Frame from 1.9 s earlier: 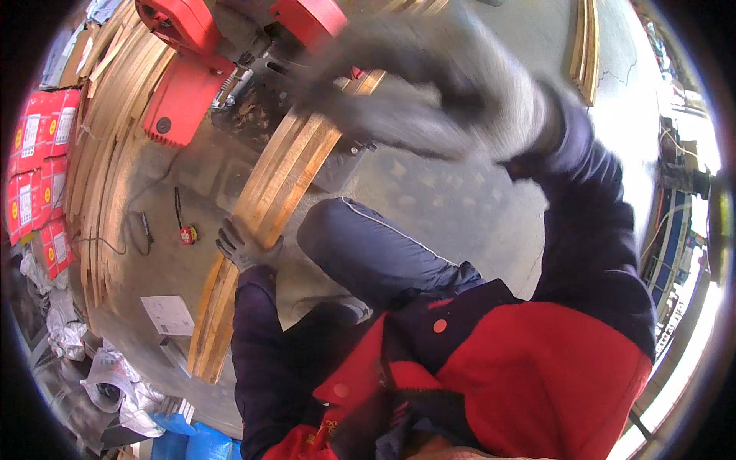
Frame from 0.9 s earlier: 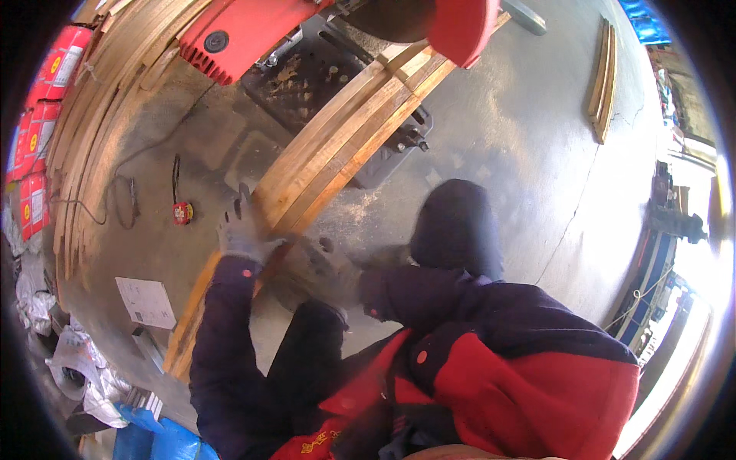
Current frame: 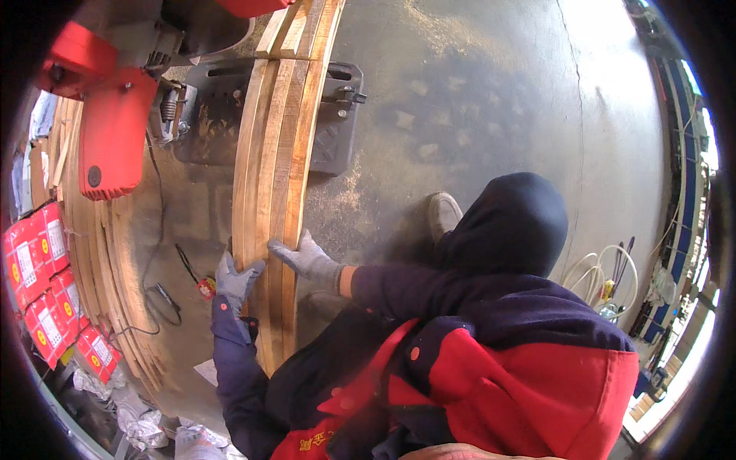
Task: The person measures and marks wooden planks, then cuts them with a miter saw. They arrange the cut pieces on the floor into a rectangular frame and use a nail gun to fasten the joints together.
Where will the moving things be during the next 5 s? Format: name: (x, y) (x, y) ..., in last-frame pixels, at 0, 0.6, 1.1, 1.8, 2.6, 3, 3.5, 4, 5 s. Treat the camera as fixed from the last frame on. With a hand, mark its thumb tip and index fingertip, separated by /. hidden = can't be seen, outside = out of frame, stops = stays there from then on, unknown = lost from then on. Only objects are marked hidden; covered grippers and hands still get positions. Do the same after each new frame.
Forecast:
bunch of wooden planks: (270, 207) (283, 194) (349, 166) (373, 142) (413, 127) (452, 35) (425, 73) stops
bunch of wooden planks: hidden hidden (268, 171) (268, 171) (268, 171) (268, 171) (268, 171) (265, 222) (320, 162)
left hand: (256, 259)/(238, 250) (273, 275)/(249, 250) (344, 295)/(300, 220) (334, 230)/(345, 220) (369, 204)/(353, 180) (457, 83)/(437, 83) (246, 264)/(222, 239) (269, 272)/(260, 267) (314, 284)/(278, 258)
right hand: (270, 244)/(287, 232) (279, 254)/(289, 237) (369, 216)/(341, 218) (392, 204)/(357, 194) (451, 68)/(409, 60) (459, 43)/(453, 52) (348, 151)/(351, 153) (279, 237)/(291, 226) (314, 229)/(311, 217)

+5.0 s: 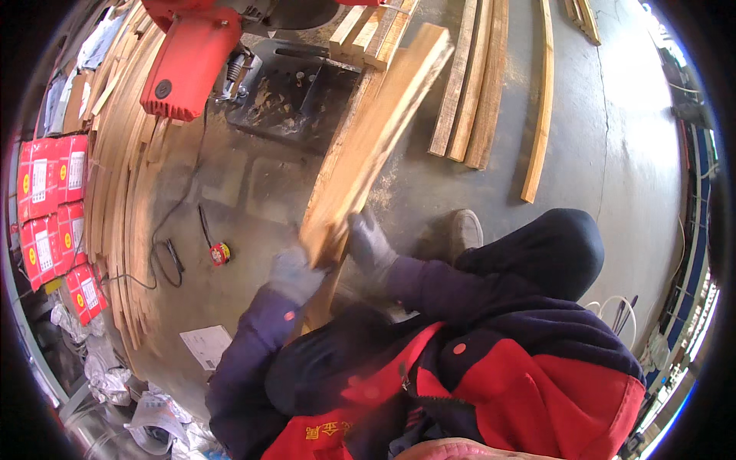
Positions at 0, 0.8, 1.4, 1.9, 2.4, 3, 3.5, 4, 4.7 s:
red miter saw: (230, 46) (230, 46) (230, 46) (230, 46) (230, 46) (230, 46) (230, 46) (237, 55) (253, 77)
bunch of wooden planks: (368, 149) (430, 119) (495, 70) (454, 83) stops
pair of wooden planks: (339, 161) (339, 161) (339, 161) (315, 202) (308, 215) (285, 196) (287, 205) (289, 213) (289, 213)
left hand: (333, 266)/(303, 234) (397, 186)/(374, 150) (487, 152)/(462, 123) (307, 299)/(257, 262) (297, 312)/(274, 294) (273, 302)/(252, 284) stops
right hand: (348, 211)/(344, 204) (500, 66)/(454, 56) (500, 38)/(504, 41) (361, 96)/(379, 85) (361, 99)/(370, 90) (337, 99)/(343, 82) unknown

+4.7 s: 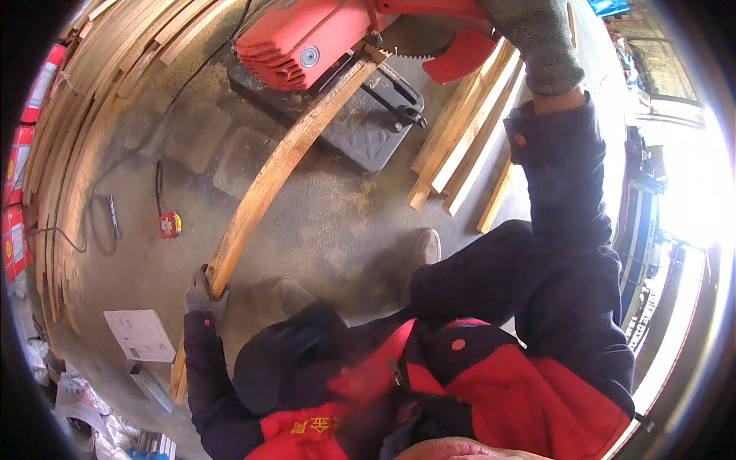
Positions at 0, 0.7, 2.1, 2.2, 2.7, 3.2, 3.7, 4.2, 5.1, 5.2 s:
red miter saw: (351, 34) (338, 42) (356, 61) (358, 55) (362, 48) (353, 54) (360, 41) outside outside outside
pair of wooden planks: (259, 195) (257, 201) (246, 208) (246, 206) (245, 205) (242, 202) (245, 201) (251, 190) (433, 162) (452, 169)
left hand: (224, 287)/(205, 266) (225, 293)/(204, 272) (224, 283)/(204, 267) (226, 283)/(205, 266) (227, 278)/(205, 259) (225, 280)/(203, 260) (225, 273)/(204, 256) (224, 280)/(202, 260) (432, 211)/(424, 144) (403, 252)/(402, 182)
right hand: outside outside (415, 34)/(412, 31) (421, 48)/(422, 44) (419, 44)/(421, 39) (410, 34)/(411, 31) (413, 24)/(408, 25) unknown

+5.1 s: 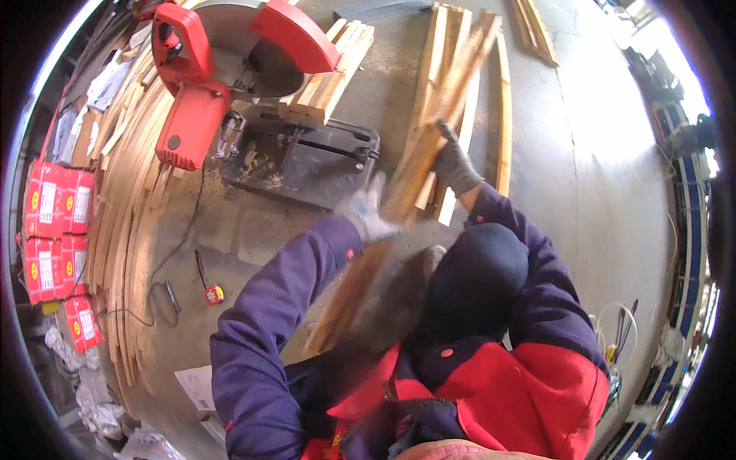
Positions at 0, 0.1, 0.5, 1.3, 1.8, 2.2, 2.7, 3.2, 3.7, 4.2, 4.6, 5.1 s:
pair of wooden planks: (408, 184) (429, 183) (454, 125) (423, 88) (423, 88) hidden hidden hidden hidden hidden hidden hidden
strapped bundle of short planks: (331, 75) (331, 75) (331, 75) (361, 94) (446, 111) (488, 96) (288, 85) (225, 232) (189, 254) (153, 288) stops
red and yellow tape measure: (214, 294) (214, 294) (214, 294) (214, 294) (214, 294) (214, 294) (214, 294) (214, 294) (214, 294) (259, 303) (284, 384) (281, 384)
black marker pen: (171, 297) (171, 297) (171, 297) (171, 297) (171, 297) (171, 297) (171, 297) (171, 297) (190, 281) (248, 287) (264, 372) (261, 381)
black power cord: (187, 230) (187, 230) (187, 230) (187, 230) (187, 230) (187, 230) (187, 230) (187, 230) (187, 230) (187, 230) (203, 188) (217, 228)
left hand: (400, 230)/(375, 174) (392, 274)/(373, 213) (434, 205)/(418, 164) (315, 305)/(294, 288) (385, 145)/(367, 151) (480, 168)/(423, 139) (334, 274)/(234, 194) (183, 293)/(166, 296) (200, 287)/(196, 288) (270, 297)/(250, 297) (291, 378)/(277, 384) (226, 319)/(196, 328)
right hand: (443, 119)/(424, 125) (467, 110)/(453, 113) (468, 53)/(486, 57) (358, 89)/(351, 96) (456, 159)/(453, 160) (477, 176)/(472, 174) (378, 75)/(355, 67) (235, 226)/(233, 231) (167, 232)/(173, 241) (159, 303)/(172, 312) (204, 233)/(192, 221) (225, 218)/(225, 209)

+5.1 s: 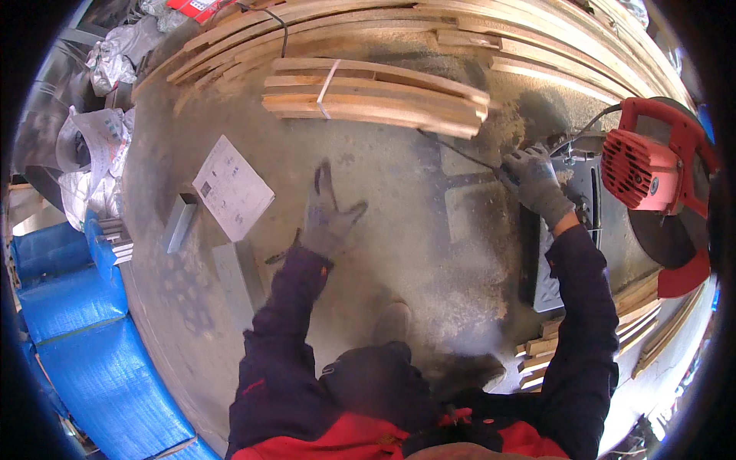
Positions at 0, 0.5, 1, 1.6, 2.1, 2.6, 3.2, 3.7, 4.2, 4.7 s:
strapped bundle of short planks: (374, 98) (404, 131) (402, 142) (386, 124) (362, 129) stops
black power cord: (489, 167) (518, 188) (485, 212) (479, 201) (473, 191) stops
left hand: (363, 205)/(324, 163) (388, 165)/(420, 109) (367, 174)/(382, 114) (352, 154)/(364, 95) (383, 298)/(381, 260) (298, 282)/(271, 260) (277, 277)/(235, 261) (262, 295)/(220, 278) (281, 267)/(256, 235) (441, 298)/(441, 259)
right hand: (502, 173)/(509, 169) (486, 219)/(495, 205) (479, 224)/(484, 212) (479, 211)/(479, 205) (492, 281)/(491, 252) (525, 330)/(526, 302) (527, 332)/(527, 307) (521, 332)/(522, 308) (494, 340)/(497, 326) (531, 329)/(539, 317)

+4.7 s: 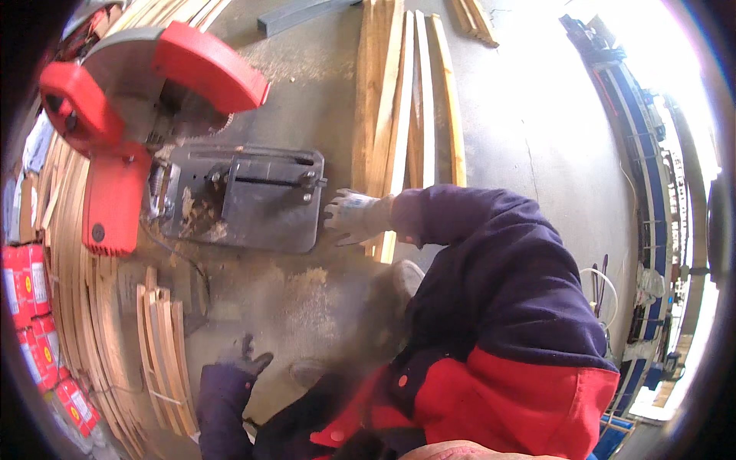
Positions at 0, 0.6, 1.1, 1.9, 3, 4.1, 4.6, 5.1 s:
left hand: (269, 357)/(247, 340) outside/(255, 424) outside/(366, 443) outside (602, 198)/(585, 200) (644, 191)/(632, 188) (636, 169)/(625, 162) (638, 147)/(630, 147)
right hand: (340, 246)/(333, 229) (487, 266)/(466, 243) (495, 349)/(488, 319) (618, 374)/(611, 380) (652, 183)/(646, 187) (628, 115)/(627, 117) (626, 114)/(621, 117) (637, 138)/(634, 143)

